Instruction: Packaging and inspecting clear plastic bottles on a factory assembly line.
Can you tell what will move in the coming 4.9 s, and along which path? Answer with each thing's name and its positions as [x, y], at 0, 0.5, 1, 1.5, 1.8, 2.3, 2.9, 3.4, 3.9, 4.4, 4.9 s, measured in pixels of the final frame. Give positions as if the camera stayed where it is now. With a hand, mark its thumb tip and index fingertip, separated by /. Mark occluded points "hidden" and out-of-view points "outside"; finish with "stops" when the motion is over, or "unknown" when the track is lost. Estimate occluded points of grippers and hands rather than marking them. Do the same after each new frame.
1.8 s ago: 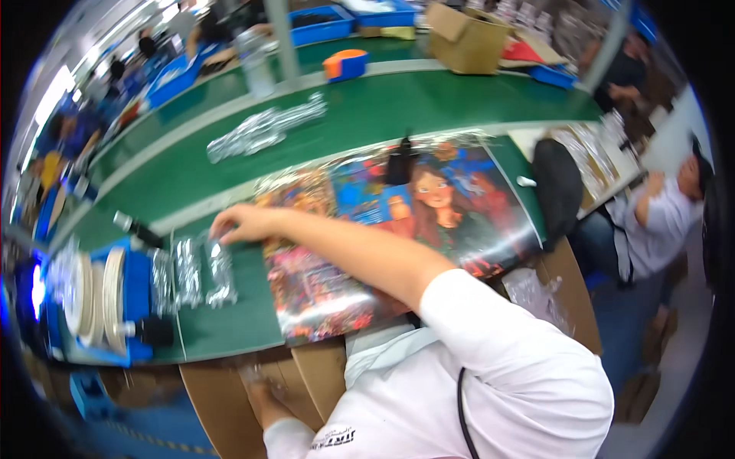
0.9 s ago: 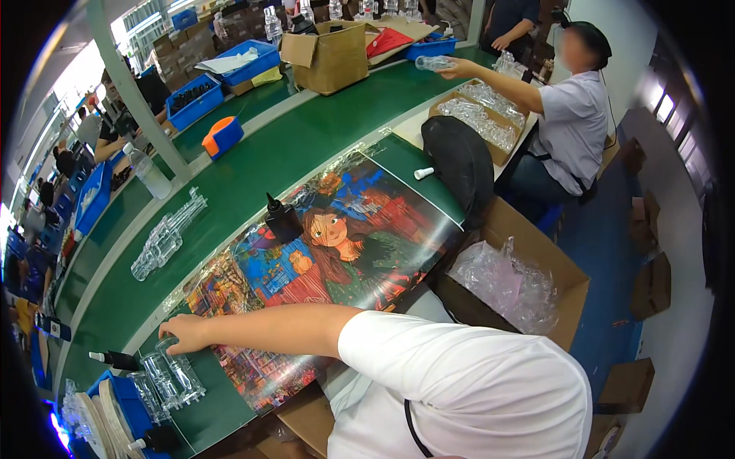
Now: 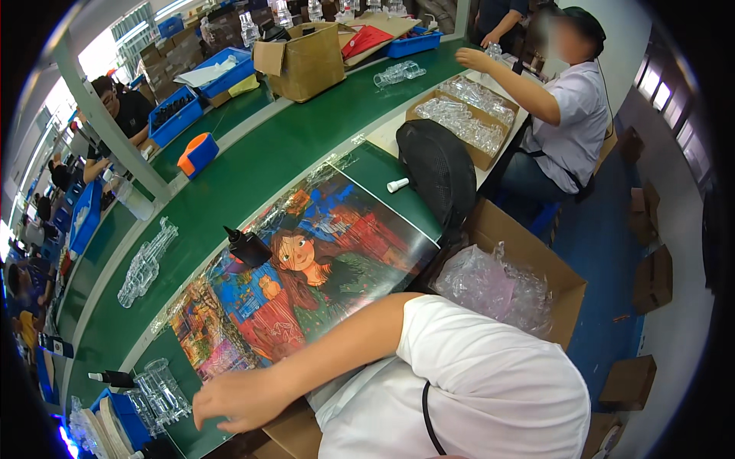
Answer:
clear plastic bottle: hidden [251, 441] [229, 425] [213, 404] [206, 361] [192, 362] [197, 355] [184, 371] stops
clear plastic bottle: hidden hidden hidden hidden hidden hidden hidden hidden hidden [256, 442] outside
bunch of clear plastic bags: hidden [256, 448] [235, 435] [218, 441] outside outside [293, 422] [292, 430] [291, 438] [279, 445] outside
left hand: outside [281, 457]/[272, 442] [248, 450]/[219, 436] outside/[200, 456] outside outside [270, 417]/[262, 422] [261, 417]/[255, 426] [273, 418]/[262, 423] [271, 440]/[269, 439] outside
right hand: [227, 433]/[211, 426] [271, 454]/[267, 444] [249, 442]/[248, 431] [222, 400]/[222, 394] [220, 331]/[222, 329] [195, 335]/[196, 337] [205, 327]/[197, 324] [207, 333]/[192, 324] [234, 353]/[216, 348] [236, 375]/[219, 372] outside

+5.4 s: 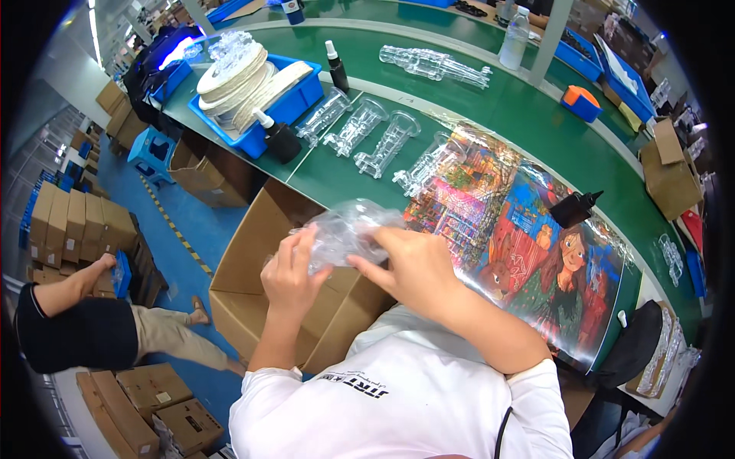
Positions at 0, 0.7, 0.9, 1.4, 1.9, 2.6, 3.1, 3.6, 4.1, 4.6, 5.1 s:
clear plastic bottle: [350, 229] [385, 220] [418, 211] [469, 195] [460, 181] stops
clear plastic bottle: hidden hidden hidden hidden hidden hidden [275, 249] [345, 239] [374, 247] [422, 245] [501, 220]
bunch of clear plastic bags: [341, 236] [344, 240] [297, 227] [278, 232] [298, 244] [317, 255] [311, 288] [374, 303] [398, 309] [372, 289] [284, 243]
left hand: [323, 260]/[306, 232] [325, 247]/[322, 240] [247, 237]/[250, 234] [255, 233]/[251, 231] [317, 216]/[308, 212] [315, 229]/[302, 223] [291, 277]/[274, 215] [369, 287]/[353, 216] [395, 290]/[379, 218] [345, 226]/[351, 203] [242, 212]/[257, 219]
right hand: [374, 256]/[369, 236] [421, 232]/[416, 226] [452, 213]/[444, 205] [490, 171]/[489, 171] [508, 180]/[513, 162] [529, 247]/[531, 233] [416, 275]/[401, 262] [449, 260]/[442, 243] [462, 262]/[447, 245] [459, 255]/[449, 245] [532, 200]/[524, 202]

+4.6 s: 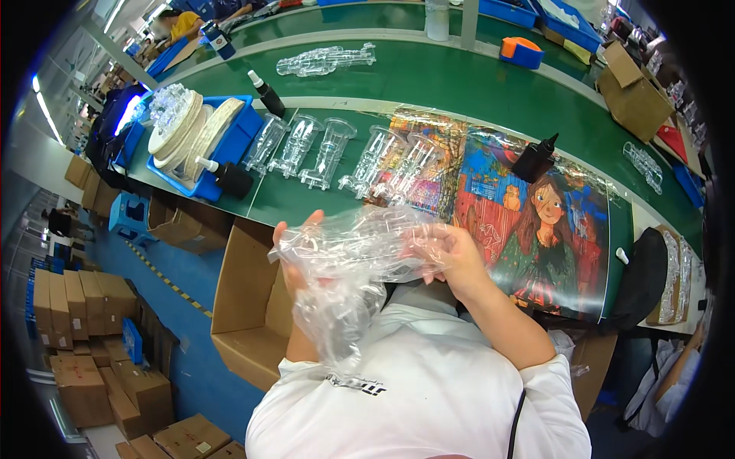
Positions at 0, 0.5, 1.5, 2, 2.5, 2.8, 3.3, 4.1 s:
clear plastic bottle: [379, 243] [457, 195] [432, 177] stops
clear plastic bottle: hidden hidden hidden hidden [241, 284] [304, 288] [354, 255] [473, 208]
bunch of clear plastic bags: [339, 298] [253, 275] [313, 278] [337, 292] [293, 323] [352, 323] [320, 321] [281, 286]
left hand: [294, 246]/[300, 222] [208, 257]/[223, 260] [301, 255]/[288, 255] [328, 282]/[328, 280] [252, 283]/[257, 268] [314, 264]/[318, 235] [267, 265]/[288, 245] [219, 258]/[231, 248]
right hand: [414, 244]/[404, 236] [485, 165]/[478, 169] [479, 151]/[479, 135] [505, 195]/[503, 180] [385, 262]/[368, 258] [353, 269]/[344, 272] [409, 244]/[392, 254] [502, 185]/[498, 200]

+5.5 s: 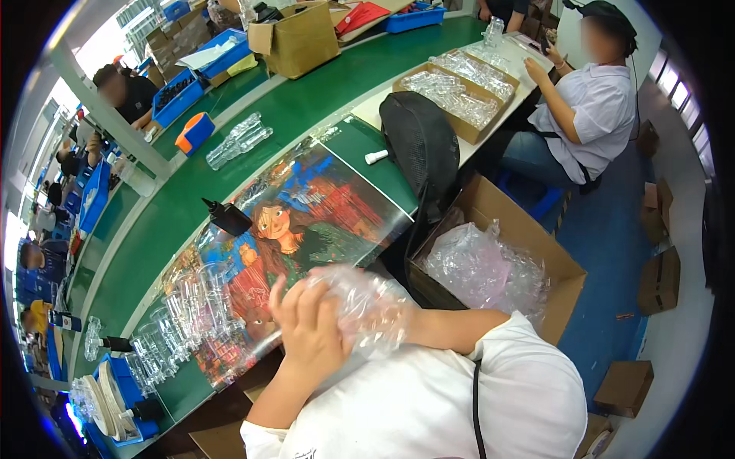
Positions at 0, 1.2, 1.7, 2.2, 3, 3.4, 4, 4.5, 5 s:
bunch of clear plastic bags: [362, 312] hidden hidden [468, 247] [482, 261] [474, 258] [421, 257] stops
bunch of clear plastic parts: [239, 140] [239, 140] [239, 140] [239, 140] [206, 174] [189, 179] [157, 199] [202, 285] [309, 230]
left hand: [349, 319]/[331, 304] [249, 359]/[241, 341] [236, 357]/[234, 343] [165, 300]/[162, 287] [194, 203]/[183, 182] [173, 210]/[165, 194] [154, 235]/[136, 217] [188, 325]/[167, 289] [287, 254]/[279, 223]
right hand: [344, 332]/[310, 286] [414, 251]/[419, 232] [392, 254]/[390, 236] [430, 268]/[427, 252] [496, 288]/[505, 265] [507, 251]/[508, 242] [436, 205]/[437, 197] [332, 260]/[327, 216] [306, 260]/[272, 213]

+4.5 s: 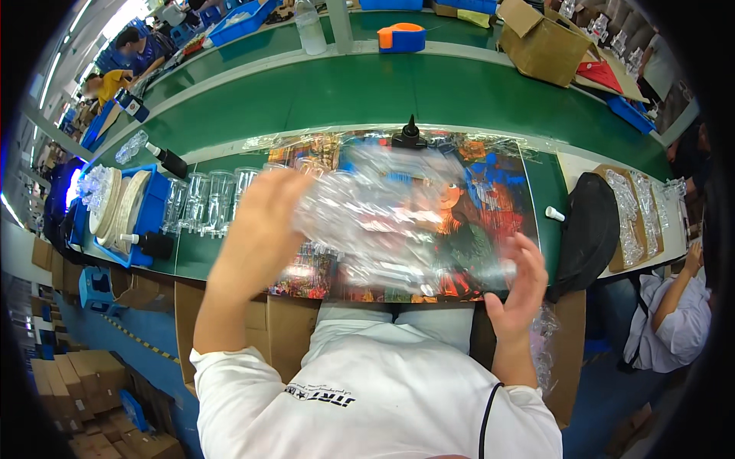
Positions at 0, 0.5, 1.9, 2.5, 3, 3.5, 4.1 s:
clear plastic bottle: [337, 210] [337, 210] [337, 210] [337, 210] [346, 225] [334, 234] [339, 255]
bunch of clear plastic parts: [373, 218] [492, 244] [510, 209] stops
black glue bottle: [409, 137] [409, 137] [409, 137] [409, 137] [425, 175] [449, 190] [466, 262]
left hand: [291, 224]/[306, 176] [446, 237]/[466, 208] [358, 224]/[338, 182] [357, 217]/[332, 177] [359, 238]/[332, 187] [341, 248]/[332, 196] [366, 283]/[340, 230]
right hand: [492, 289]/[524, 255] [462, 262]/[479, 200] [497, 198]/[521, 166] [442, 148]/[427, 150] [437, 161]/[430, 158] [462, 188]/[444, 175] [489, 258]/[486, 214]

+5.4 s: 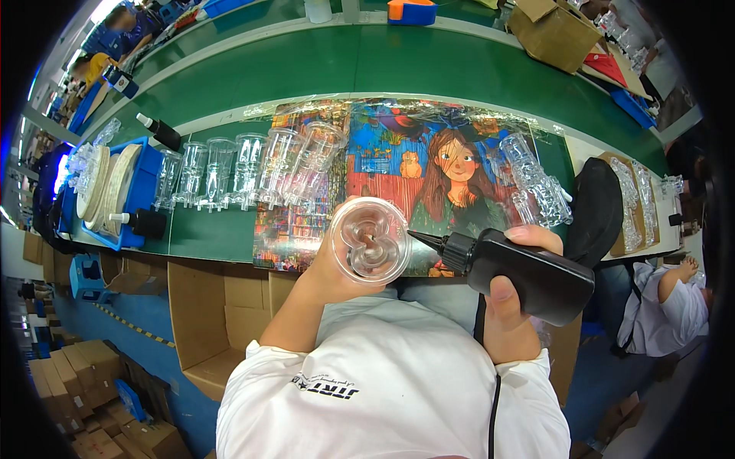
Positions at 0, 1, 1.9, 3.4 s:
clear plastic bottle: [370, 241] [366, 231] [368, 218] [375, 216]
black glue bottle: [519, 272] [513, 286] [515, 291] [510, 294]
left hand: [388, 280]/[375, 213] [391, 266]/[373, 205] [388, 255]/[365, 192] [387, 249]/[366, 188]
right hand: [486, 289]/[511, 235] [475, 300]/[494, 250] [471, 299]/[502, 249] [466, 300]/[504, 256]

